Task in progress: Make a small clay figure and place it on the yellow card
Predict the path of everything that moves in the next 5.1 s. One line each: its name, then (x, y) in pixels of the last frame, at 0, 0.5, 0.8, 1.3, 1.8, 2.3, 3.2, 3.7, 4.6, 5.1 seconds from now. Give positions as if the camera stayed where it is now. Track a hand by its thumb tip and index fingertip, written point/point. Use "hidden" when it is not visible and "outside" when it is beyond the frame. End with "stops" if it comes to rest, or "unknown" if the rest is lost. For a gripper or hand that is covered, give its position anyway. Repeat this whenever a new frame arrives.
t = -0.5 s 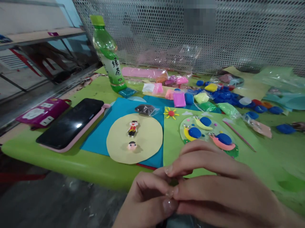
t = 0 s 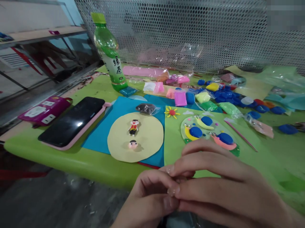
tiny red clay piece: hidden hidden (177, 198) (177, 197) (176, 195) (177, 194) (177, 194) (175, 192) (182, 202) (186, 205)
left hand: (178, 203)/(176, 192) (175, 202)/(176, 190) (176, 204)/(176, 189) (177, 203)/(176, 187) (177, 202)/(175, 187) (178, 200)/(176, 184) (178, 202)/(178, 185) (175, 197)/(177, 187) (181, 210)/(184, 193) (187, 215)/(190, 194)
right hand: (181, 206)/(177, 203) (183, 200)/(176, 199) (182, 195)/(176, 194) (181, 194)/(176, 195) (180, 195)/(175, 193) (185, 187)/(178, 193) (182, 182)/(179, 190) (180, 188)/(177, 194) (187, 191)/(180, 197) (189, 194)/(186, 200)

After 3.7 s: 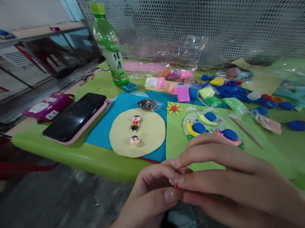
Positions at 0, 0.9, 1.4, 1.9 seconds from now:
tiny red clay piece: (177, 187) (184, 196) (188, 199) (190, 203)
left hand: (177, 192)/(179, 181) (183, 204)/(186, 188) (189, 209)/(192, 189) (189, 211)/(191, 188)
right hand: (182, 183)/(179, 188) (189, 186)/(182, 191) (192, 189)/(189, 194) (196, 183)/(182, 195)

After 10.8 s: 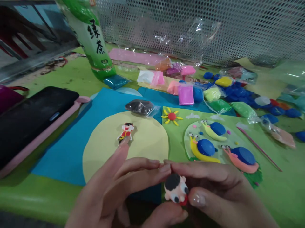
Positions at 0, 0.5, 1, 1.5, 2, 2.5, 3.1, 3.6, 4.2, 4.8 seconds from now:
small clay head with black hair: (176, 189) (178, 189) (177, 187) (175, 208) (176, 211) (175, 211) (148, 175) (150, 179) (153, 187) (159, 195)
tiny red clay piece: (184, 201) (186, 202) (185, 198) (184, 213) (185, 224) hidden hidden hidden (158, 188) (164, 195)
right hand: (183, 201)/(176, 165) (190, 210)/(178, 168) (180, 202)/(166, 166) unknown

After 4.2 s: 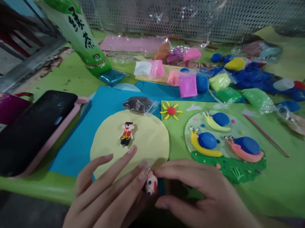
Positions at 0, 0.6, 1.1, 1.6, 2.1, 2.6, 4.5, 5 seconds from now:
small clay head with black hair: (151, 185) (157, 192) (157, 193) (151, 163) (147, 160) (146, 165) (142, 161) (136, 164)
tiny red clay piece: (155, 186) (162, 192) (162, 194) hidden hidden hidden (142, 166) hidden
left hand: (141, 184)/(148, 178) (149, 207)/(146, 184) (143, 191)/(152, 185) (137, 168)/(150, 158) (135, 165)/(146, 151) (140, 164)/(148, 152) (133, 177)/(132, 161) (136, 171)/(133, 155)
right hand: (150, 203)/(148, 181) (160, 197)/(155, 189) (162, 204)/(158, 190) (168, 181)/(165, 171) (173, 179)/(168, 169) (171, 176)/(165, 169) (163, 181)/(149, 158) (158, 176)/(148, 160)

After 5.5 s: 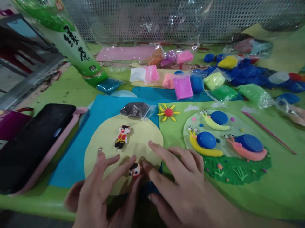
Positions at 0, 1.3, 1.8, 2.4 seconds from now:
right hand: (150, 186)/(145, 168) (150, 192)/(143, 170) (142, 199)/(140, 170) (144, 198)/(140, 168)

